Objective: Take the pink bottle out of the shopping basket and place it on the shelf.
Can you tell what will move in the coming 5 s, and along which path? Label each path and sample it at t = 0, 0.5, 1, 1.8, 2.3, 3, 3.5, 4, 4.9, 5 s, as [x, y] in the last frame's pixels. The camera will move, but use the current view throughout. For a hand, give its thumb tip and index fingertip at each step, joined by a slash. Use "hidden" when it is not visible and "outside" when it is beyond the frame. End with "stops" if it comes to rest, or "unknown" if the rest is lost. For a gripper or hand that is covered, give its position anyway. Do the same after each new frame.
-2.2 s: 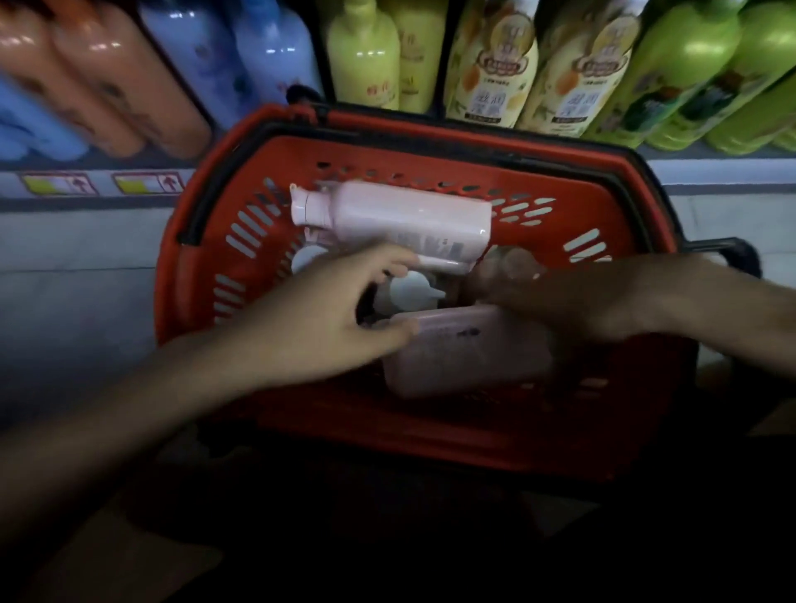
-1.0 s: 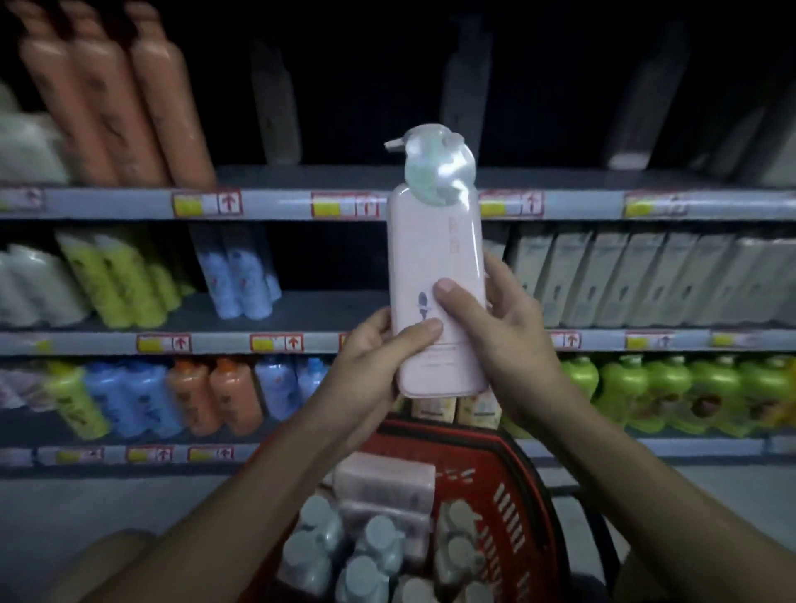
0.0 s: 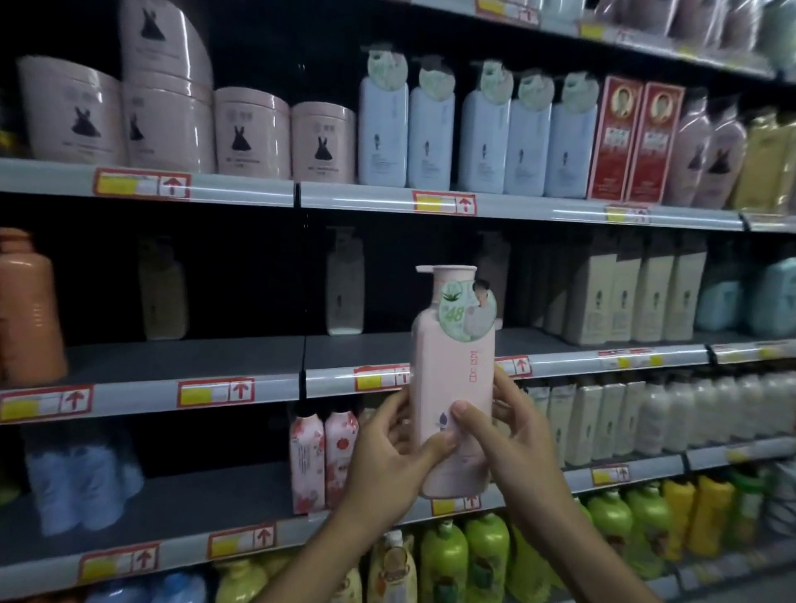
pink pump bottle: [454, 392] [482, 294] [481, 293] [472, 295] [468, 295] [463, 289] [463, 283] [452, 283] stops
left hand: [461, 434]/[425, 386] [492, 318]/[475, 302] [482, 311]/[466, 293] [466, 323]/[455, 304] [460, 331]/[453, 311] [442, 318]/[448, 319] [449, 312]/[447, 301] [411, 356]/[398, 332] outside outside
right hand: [454, 404]/[469, 363] [490, 307]/[508, 270] [483, 309]/[504, 283] [476, 319]/[479, 295] [468, 329]/[485, 310] [468, 324]/[478, 314] [468, 318]/[482, 305] [427, 367]/[447, 334] outside outside

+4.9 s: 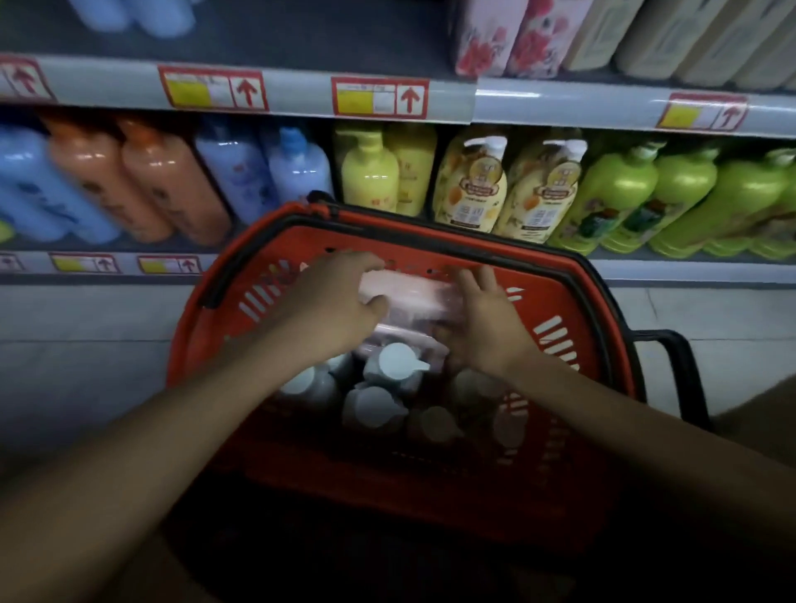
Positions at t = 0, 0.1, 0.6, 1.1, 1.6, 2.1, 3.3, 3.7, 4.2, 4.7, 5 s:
pink pump bottle: [405, 296] [401, 297] [384, 306] [407, 230] hidden hidden outside outside outside outside outside
left hand: [385, 299]/[382, 264] [384, 293]/[380, 261] [418, 311]/[406, 322] [410, 285]/[411, 255] unknown
right hand: [433, 331]/[448, 282] [423, 339]/[440, 283] [413, 347]/[441, 310] [454, 344]/[480, 229] unknown

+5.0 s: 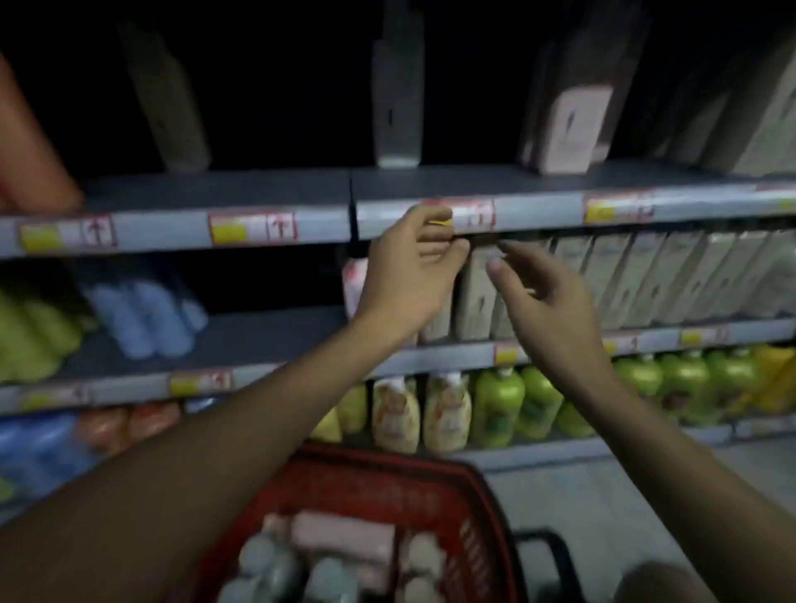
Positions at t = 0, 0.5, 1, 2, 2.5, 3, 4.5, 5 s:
pink pump bottle: [343, 537] [343, 537] [336, 549] [358, 516] [420, 479] [518, 332] [667, 98] [653, 97]
left hand: [465, 242]/[449, 216] [287, 503]/[280, 479] [299, 500]/[303, 486] [358, 503]/[355, 513] [398, 493]/[396, 430] [494, 330]/[482, 267] [641, 142]/[627, 85] [653, 151]/[636, 113]
right hand: [492, 260]/[495, 240] [339, 549]/[341, 537] [368, 593]/[374, 561] [362, 582]/[368, 526] [423, 495]/[417, 475] [537, 345]/[527, 327] [672, 111]/[678, 90] [641, 137]/[657, 118]

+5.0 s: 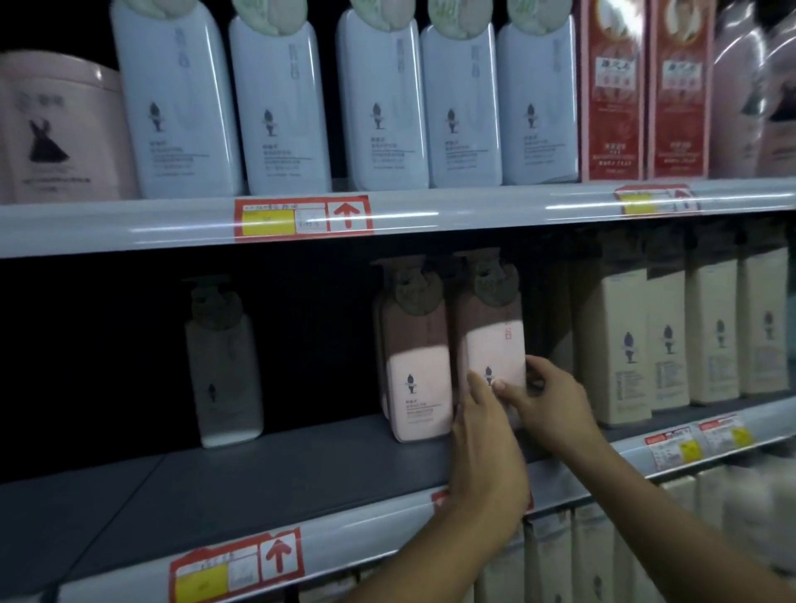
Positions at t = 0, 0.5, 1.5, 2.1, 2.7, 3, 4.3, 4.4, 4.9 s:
right hand: [497, 385]/[510, 360] [527, 357]/[531, 342] outside outside outside outside outside outside outside

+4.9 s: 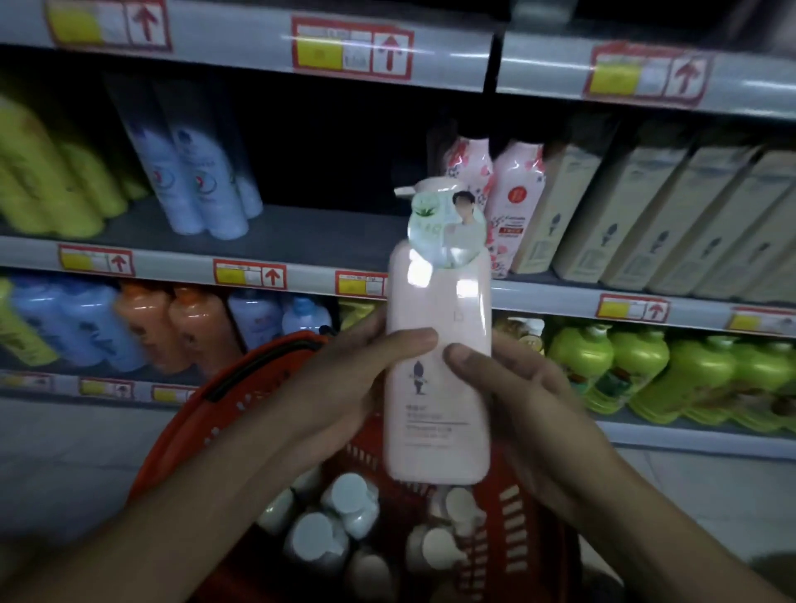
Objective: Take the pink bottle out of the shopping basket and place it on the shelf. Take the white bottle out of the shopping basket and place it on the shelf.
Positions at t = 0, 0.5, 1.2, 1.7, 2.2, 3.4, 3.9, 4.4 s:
pink pump bottle: [438, 348] outside outside outside outside outside hidden hidden
left hand: [432, 343]/[439, 309] outside outside outside outside [664, 71]/[656, 47] [324, 404]/[331, 383] [317, 403]/[322, 390]
right hand: [458, 358]/[442, 332] outside outside outside outside [769, 115]/[771, 98] [445, 429]/[437, 419] [405, 416]/[403, 415]

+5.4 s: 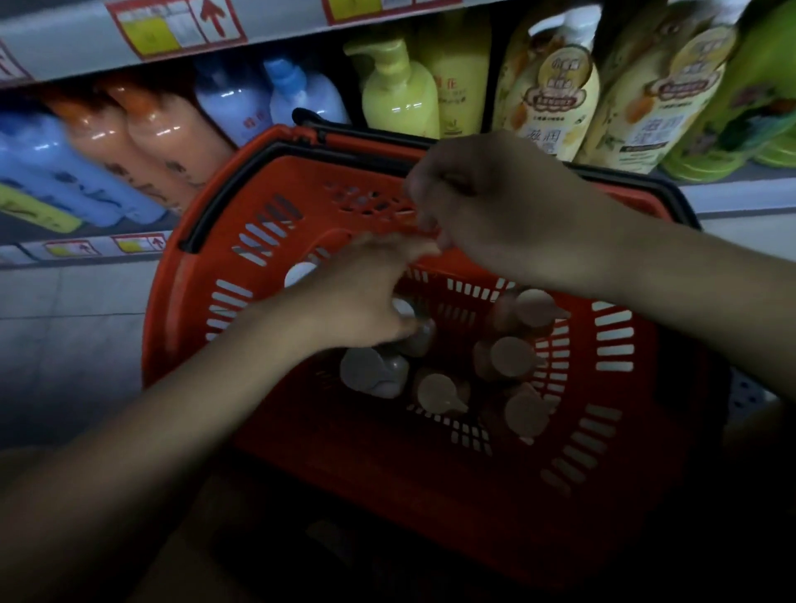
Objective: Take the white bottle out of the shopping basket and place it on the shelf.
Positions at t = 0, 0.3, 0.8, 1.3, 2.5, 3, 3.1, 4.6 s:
white pump bottle: [413, 329] [409, 330] [409, 305] [411, 218] [407, 91] hidden hidden hidden
left hand: [424, 319]/[438, 246] [395, 336]/[408, 317] [421, 289]/[402, 259] [386, 103]/[371, 37] outside unknown
right hand: [423, 174]/[408, 204] [428, 220]/[415, 233] [449, 254]/[437, 220] [431, 291]/[412, 214] [420, 114]/[385, 89] unknown

